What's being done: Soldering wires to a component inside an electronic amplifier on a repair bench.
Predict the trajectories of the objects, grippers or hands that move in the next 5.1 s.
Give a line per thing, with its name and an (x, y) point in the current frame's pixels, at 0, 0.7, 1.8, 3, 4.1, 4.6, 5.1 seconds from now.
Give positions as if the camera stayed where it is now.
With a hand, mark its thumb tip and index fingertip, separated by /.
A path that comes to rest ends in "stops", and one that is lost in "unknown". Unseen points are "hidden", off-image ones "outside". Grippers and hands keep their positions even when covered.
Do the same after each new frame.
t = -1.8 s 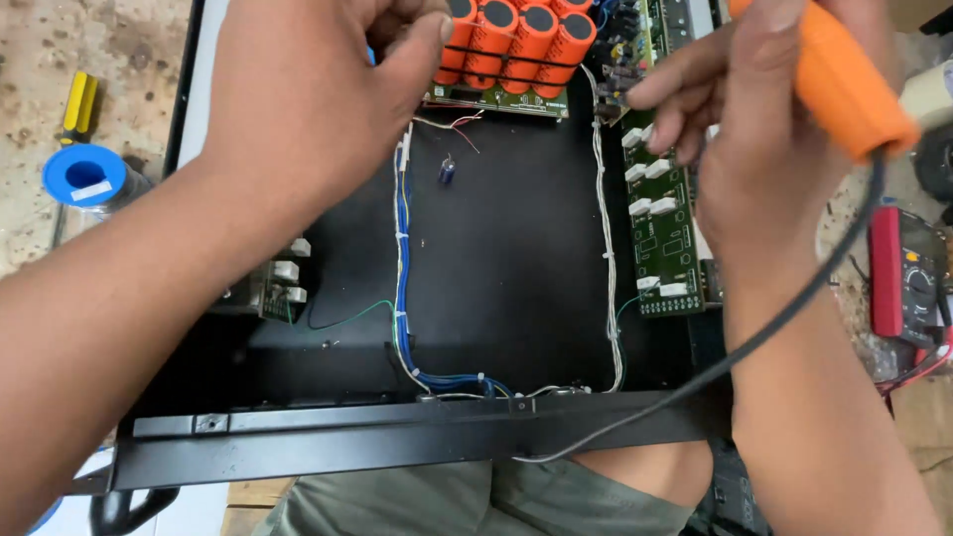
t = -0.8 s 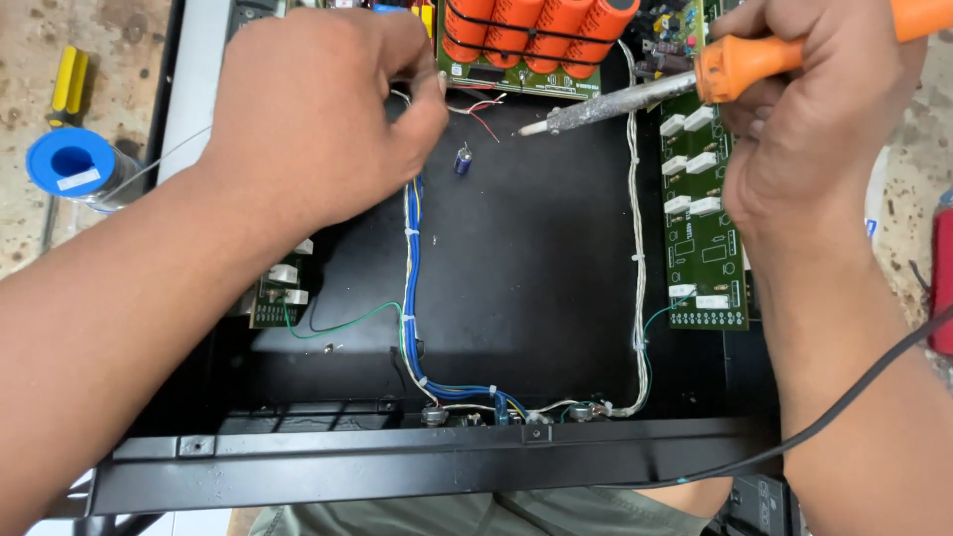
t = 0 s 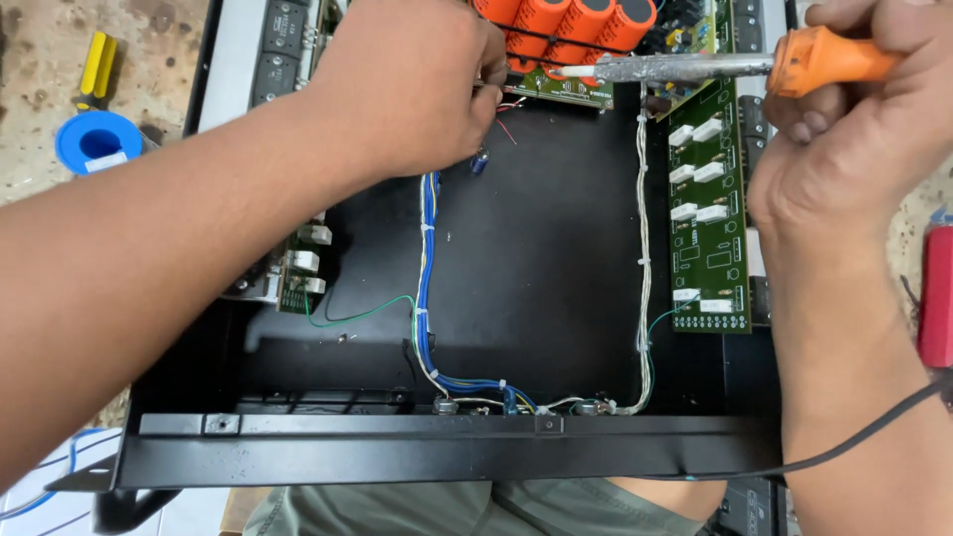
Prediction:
orange soldering iron: (812, 61) (665, 86) (560, 51) (561, 57) (688, 235) (650, 212) (649, 213)
small blue capacitor: (479, 162) (479, 162) (479, 162) (504, 136) (509, 143) stops
strand of solder wire: (366, 145) (461, 147) (450, 148) (466, 152) (476, 157) hidden hidden
left hand: (482, 97)/(474, 96) (485, 88)/(478, 96) (460, 70)/(467, 67) (462, 124)/(467, 137) (460, 113)/(452, 121) (459, 139)/(471, 149) (468, 141)/(476, 152)
right hand: (879, 10)/(835, 31) (608, 69)/(622, 37) (488, 141)/(524, 80) (521, 128)/(534, 76) (728, 283)/(682, 250) (670, 232)/(652, 224) (676, 249)/(645, 229)

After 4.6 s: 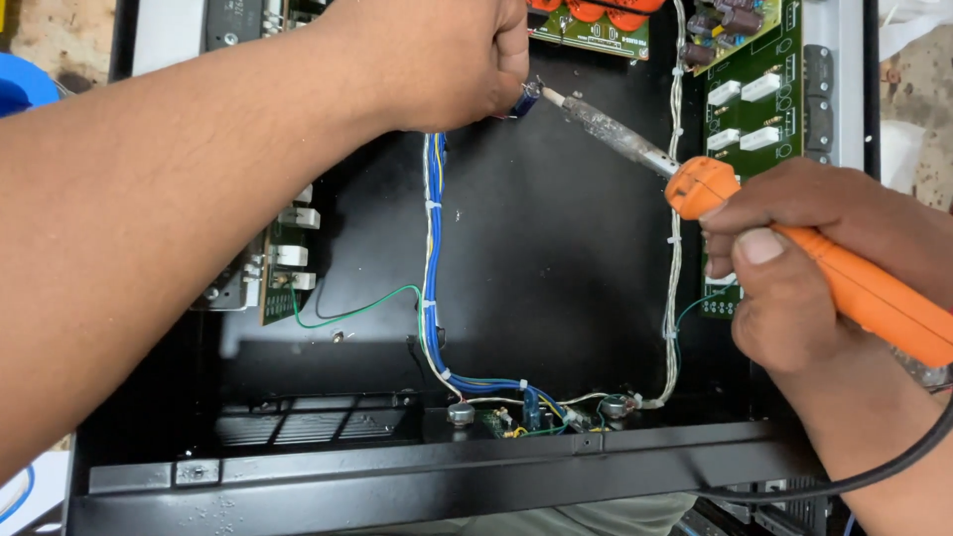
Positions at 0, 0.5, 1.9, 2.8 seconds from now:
orange soldering iron: (718, 195) (711, 193) (681, 204) (735, 189)
left hand: (474, 96)/(488, 109) (484, 98)/(494, 113) (467, 67)/(460, 69) (468, 74)/(475, 88)
right hand: (747, 222)/(716, 208) (745, 240)/(701, 212) (698, 231)/(677, 230) (766, 231)/(732, 215)

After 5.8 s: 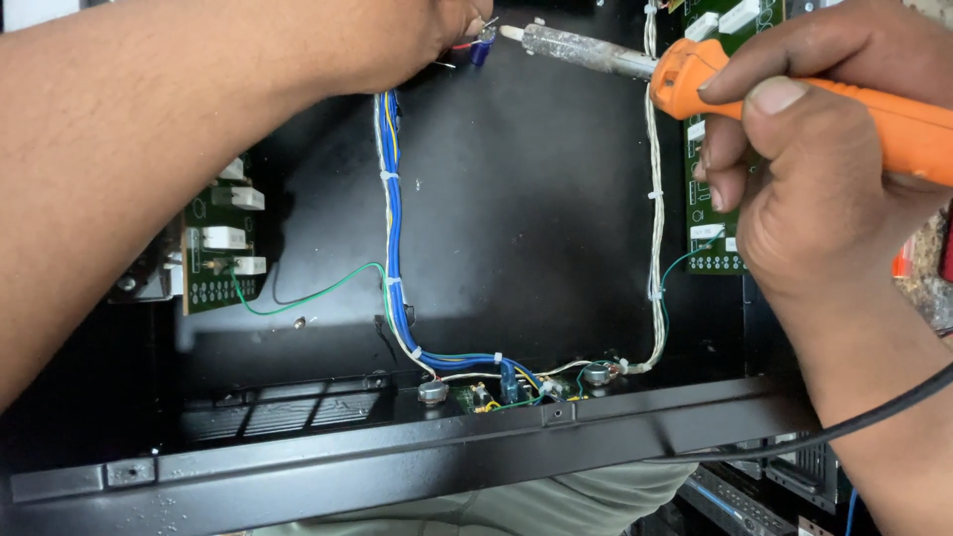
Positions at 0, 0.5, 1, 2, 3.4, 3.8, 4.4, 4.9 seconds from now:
orange soldering iron: (703, 82) (701, 82) (768, 25) outside outside outside outside outside
small blue capacitor: hidden hidden (482, 52) (468, 58) outside outside outside (486, 0)
strand of solder wire: hidden hidden (447, 67) hidden (434, 82) (433, 84) (426, 88) (421, 86)
right hand: (766, 90)/(724, 89) (763, 91)/(725, 89) (841, 53)/(789, 51) (507, 98)/outside (500, 21)/outside (503, 26)/outside (501, 23)/outside (542, 3)/outside

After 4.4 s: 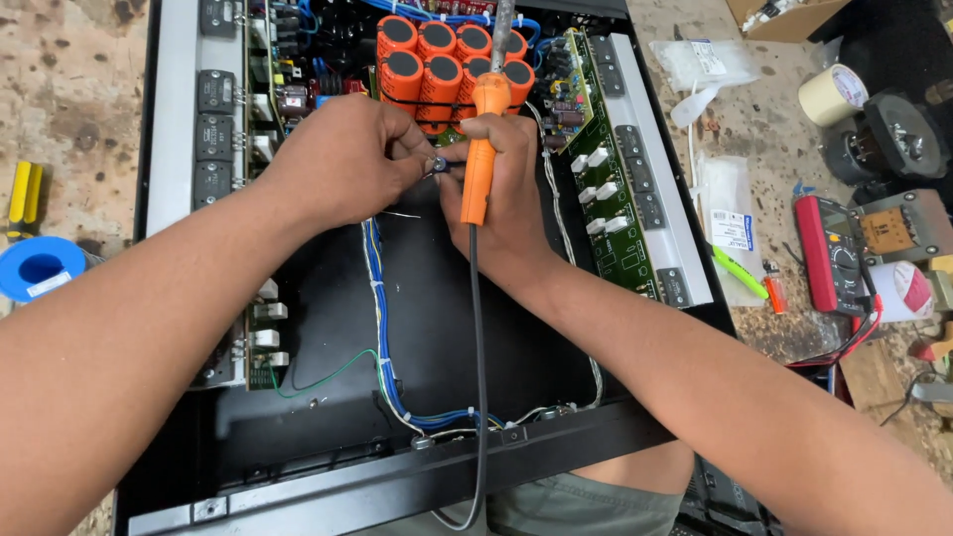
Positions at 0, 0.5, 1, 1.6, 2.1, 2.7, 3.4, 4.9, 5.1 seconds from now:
orange soldering iron: (490, 101) (508, 93) (648, 19) (705, 41) outside outside hidden outside outside
small blue capacitor: (438, 165) (435, 165) (435, 189) hidden hidden (432, 200) (432, 200) (446, 179) (447, 160)
strand of solder wire: (401, 214) (396, 213) (251, 193) (251, 193) (251, 193) (251, 193) (251, 193) hidden hidden
left hand: (416, 162)/(415, 180) (408, 169)/(419, 179) (421, 161)/(435, 163) (521, 89)/(531, 168) unknown
right hand: (446, 178)/(465, 129) (468, 167)/(473, 118) (527, 90)/(559, 48) (544, 177)/(584, 45) (453, 441)/(459, 337) (474, 273)/(476, 162) (486, 139)/(465, 125) (445, 182)/(445, 167) (448, 168)/(445, 151)

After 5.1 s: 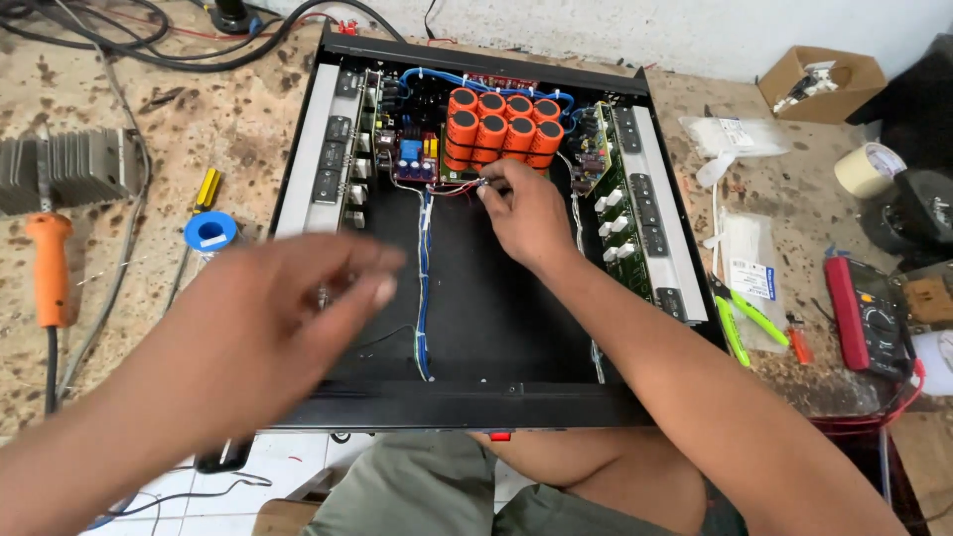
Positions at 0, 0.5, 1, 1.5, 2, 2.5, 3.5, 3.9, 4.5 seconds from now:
thin red and white wires: (456, 189) (468, 179) (470, 187) (463, 177) (462, 197) (472, 185) (473, 182) (474, 182) (473, 173)
left hand: (383, 296)/(405, 280) (449, 173)/(463, 173) (446, 182)/(467, 181) (454, 178)/(464, 169) (455, 188)/(465, 175) (465, 191)/(471, 184) (469, 185)/(469, 191) (470, 185)/(469, 191) (464, 181)/(463, 181)
right hand: (482, 188)/(482, 177) (484, 181)/(480, 165) (483, 183)/(477, 166) (479, 207)/(473, 197) (465, 205)/(470, 190) (481, 188)/(479, 169) (481, 189)/(478, 175) (485, 177)/(483, 189) (465, 205)/(467, 191)

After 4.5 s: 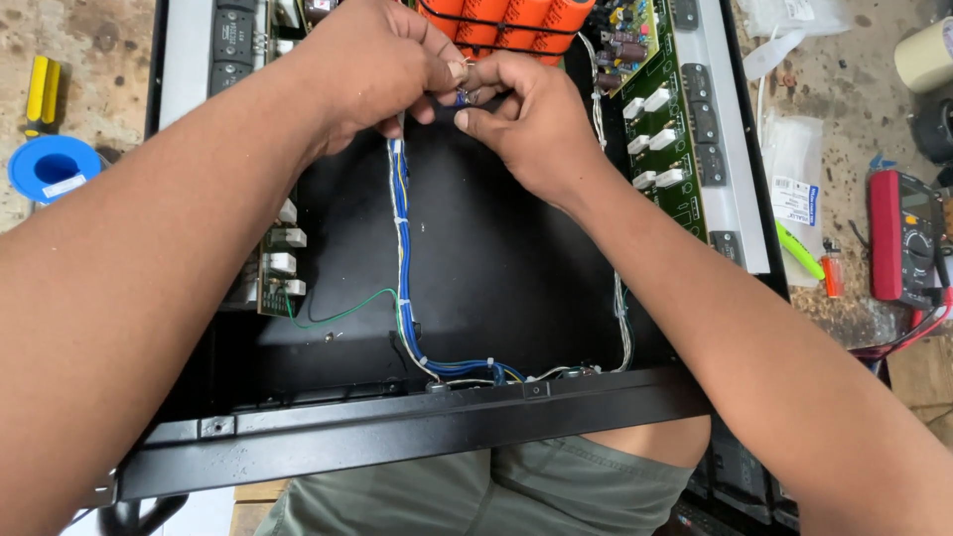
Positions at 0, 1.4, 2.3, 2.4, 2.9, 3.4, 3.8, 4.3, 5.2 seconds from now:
small blue capacitor: (463, 98) (470, 96) (471, 92) (472, 91) (471, 88) (461, 85) (461, 89) (459, 89) (454, 68)
thin red and white wires: (468, 67) (460, 62) (453, 70) (455, 68) (453, 57) (456, 67) (456, 75) (454, 82) (446, 65)
left hand: (455, 80)/(456, 81) (457, 64)/(463, 74) (436, 69)/(465, 67) (439, 76)/(464, 64) (429, 69)/(451, 57) (446, 88)/(450, 68) (452, 91)/(451, 69) (449, 90)/(453, 72) (438, 78)/(439, 49)
right hand: (457, 118)/(460, 97) (472, 97)/(456, 76) (463, 107)/(456, 73) (463, 106)/(460, 73) (464, 103)/(461, 72) (476, 101)/(466, 66) (470, 77)/(467, 64) (468, 82)/(466, 82) (471, 85)/(467, 111)

